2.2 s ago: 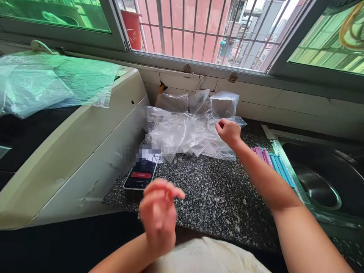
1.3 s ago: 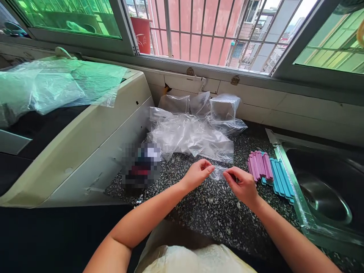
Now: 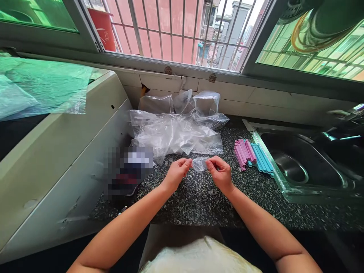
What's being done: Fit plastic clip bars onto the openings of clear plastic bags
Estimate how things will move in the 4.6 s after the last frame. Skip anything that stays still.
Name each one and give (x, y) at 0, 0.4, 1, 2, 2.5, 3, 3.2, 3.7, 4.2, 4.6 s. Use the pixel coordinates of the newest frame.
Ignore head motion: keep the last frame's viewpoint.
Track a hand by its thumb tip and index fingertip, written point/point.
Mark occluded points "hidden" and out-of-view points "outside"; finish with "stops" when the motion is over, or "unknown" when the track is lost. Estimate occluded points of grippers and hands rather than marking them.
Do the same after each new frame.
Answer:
left hand: (194, 159)/(192, 167) (195, 160)/(191, 166) (194, 161)/(189, 164) (194, 163)/(189, 165) (193, 161)/(189, 163) (189, 161)/(186, 166) (189, 161)/(186, 166) (192, 165)/(192, 168) stops
right hand: (207, 161)/(206, 166) (207, 163)/(206, 168) (204, 164)/(203, 170) (214, 161)/(213, 165) (212, 162)/(212, 167) (208, 164)/(209, 161) (205, 165)/(205, 166) (207, 164)/(208, 169) (208, 163)/(208, 167) (210, 163)/(209, 157)

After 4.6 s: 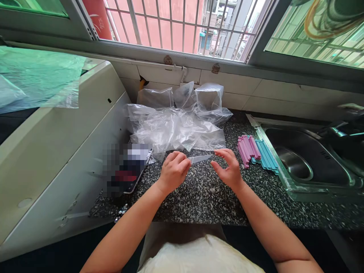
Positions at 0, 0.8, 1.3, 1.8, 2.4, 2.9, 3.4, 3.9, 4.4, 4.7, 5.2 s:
small clear plastic bag: (200, 159) (199, 163) (200, 168) (201, 165) (201, 168) (201, 170) (201, 174) (206, 170) (205, 174) (202, 176) (202, 176)
left hand: (191, 162)/(189, 165) (192, 165)/(192, 168) (196, 170)/(195, 170) (193, 167)/(194, 169) (195, 168)/(195, 165) (196, 168)/(196, 171) (198, 169)/(197, 173) (199, 170)/(197, 173) (200, 172)/(197, 175) (201, 170)/(199, 171) (200, 168)/(199, 172)
right hand: (212, 160)/(211, 154) (211, 163)/(208, 165) (208, 167)/(206, 170) (208, 167)/(207, 166) (211, 166)/(209, 170) (207, 170)/(207, 169) (205, 171)/(205, 174) (214, 164)/(215, 168) (211, 164)/(212, 168) (205, 168)/(205, 172) (203, 168)/(204, 173)

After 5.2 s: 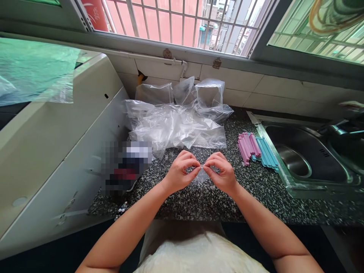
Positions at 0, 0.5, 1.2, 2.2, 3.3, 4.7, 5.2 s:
small clear plastic bag: (202, 174) (201, 174) (200, 173) (199, 172) (200, 169) (198, 170) (194, 166)
left hand: (200, 166)/(200, 170) (200, 165)/(199, 169) (198, 165)/(198, 169) (197, 165)/(196, 169) (195, 164)/(195, 167) (196, 164)/(196, 168) (192, 160)/(191, 164)

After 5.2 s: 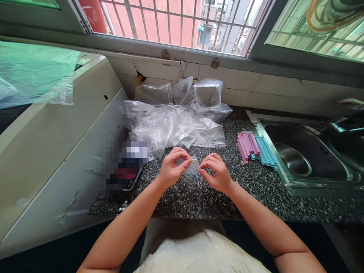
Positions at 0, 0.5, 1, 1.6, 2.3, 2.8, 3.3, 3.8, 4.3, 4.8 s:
small clear plastic bag: (193, 165) (191, 164) (191, 165) (191, 165) (197, 166) (196, 170) (199, 168) (200, 170) (204, 166) (205, 164)
left hand: (191, 159)/(190, 163) (189, 157)/(187, 162) (187, 156)/(186, 161) (189, 158)/(188, 162) (193, 160)/(192, 163) (193, 161)/(192, 165) (195, 162)/(193, 166) (197, 165)/(195, 168) (199, 168)/(195, 173) (200, 170)/(197, 174)
right hand: (200, 168)/(201, 171) (200, 167)/(201, 171) (202, 168)/(201, 170) (200, 167)/(201, 172) (204, 164)/(204, 170) (202, 166)/(203, 168) (206, 163)/(207, 168) (204, 164)/(205, 169) (212, 158)/(212, 164) (213, 157)/(213, 163)

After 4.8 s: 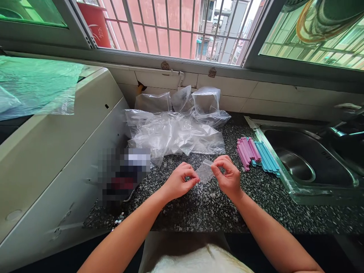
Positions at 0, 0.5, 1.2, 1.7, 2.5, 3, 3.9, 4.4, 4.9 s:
small clear plastic bag: (205, 171) (200, 175) (195, 168) (194, 168) (188, 167) (189, 166) (191, 171) (191, 175) (191, 181)
pink plastic clip bar: hidden hidden hidden (250, 153) (202, 162) (199, 168) (198, 170) (198, 171) (198, 176)
left hand: (199, 179)/(196, 183) (197, 174)/(195, 180) (192, 168)/(189, 175) (192, 169)/(190, 173) (187, 168)/(191, 167) (186, 169)/(190, 168) (195, 169)/(195, 169) (191, 161)/(191, 176) (195, 166)/(189, 179)
right hand: (213, 165)/(213, 171) (205, 168)/(206, 173) (243, 155)/(250, 156) (248, 154)/(249, 155) (213, 166)/(210, 165) (214, 173)/(206, 169) (202, 173)/(202, 171) (203, 174)/(203, 173) (202, 179)/(203, 178)

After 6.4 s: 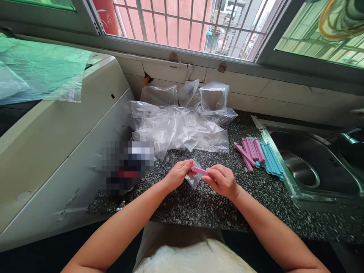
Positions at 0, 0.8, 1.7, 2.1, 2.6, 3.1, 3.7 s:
small clear plastic bag: (194, 177) (190, 170) (186, 165) (188, 168) (190, 159) (199, 168) (195, 166)
pink plastic clip bar: (201, 171) (206, 165) (217, 159) (218, 165) (226, 159) (215, 161) (215, 163)
left hand: (195, 159)/(194, 172) (193, 154)/(191, 165) (186, 149)/(185, 161) (188, 152)/(187, 164) (192, 164)/(191, 168) (195, 170)/(200, 169) (197, 161)/(180, 142)
right hand: (205, 177)/(205, 174) (218, 169)/(218, 167) (228, 160)/(226, 158) (216, 165)/(216, 164) (223, 160)/(223, 158) (213, 161)/(213, 161) (213, 165)/(213, 164)

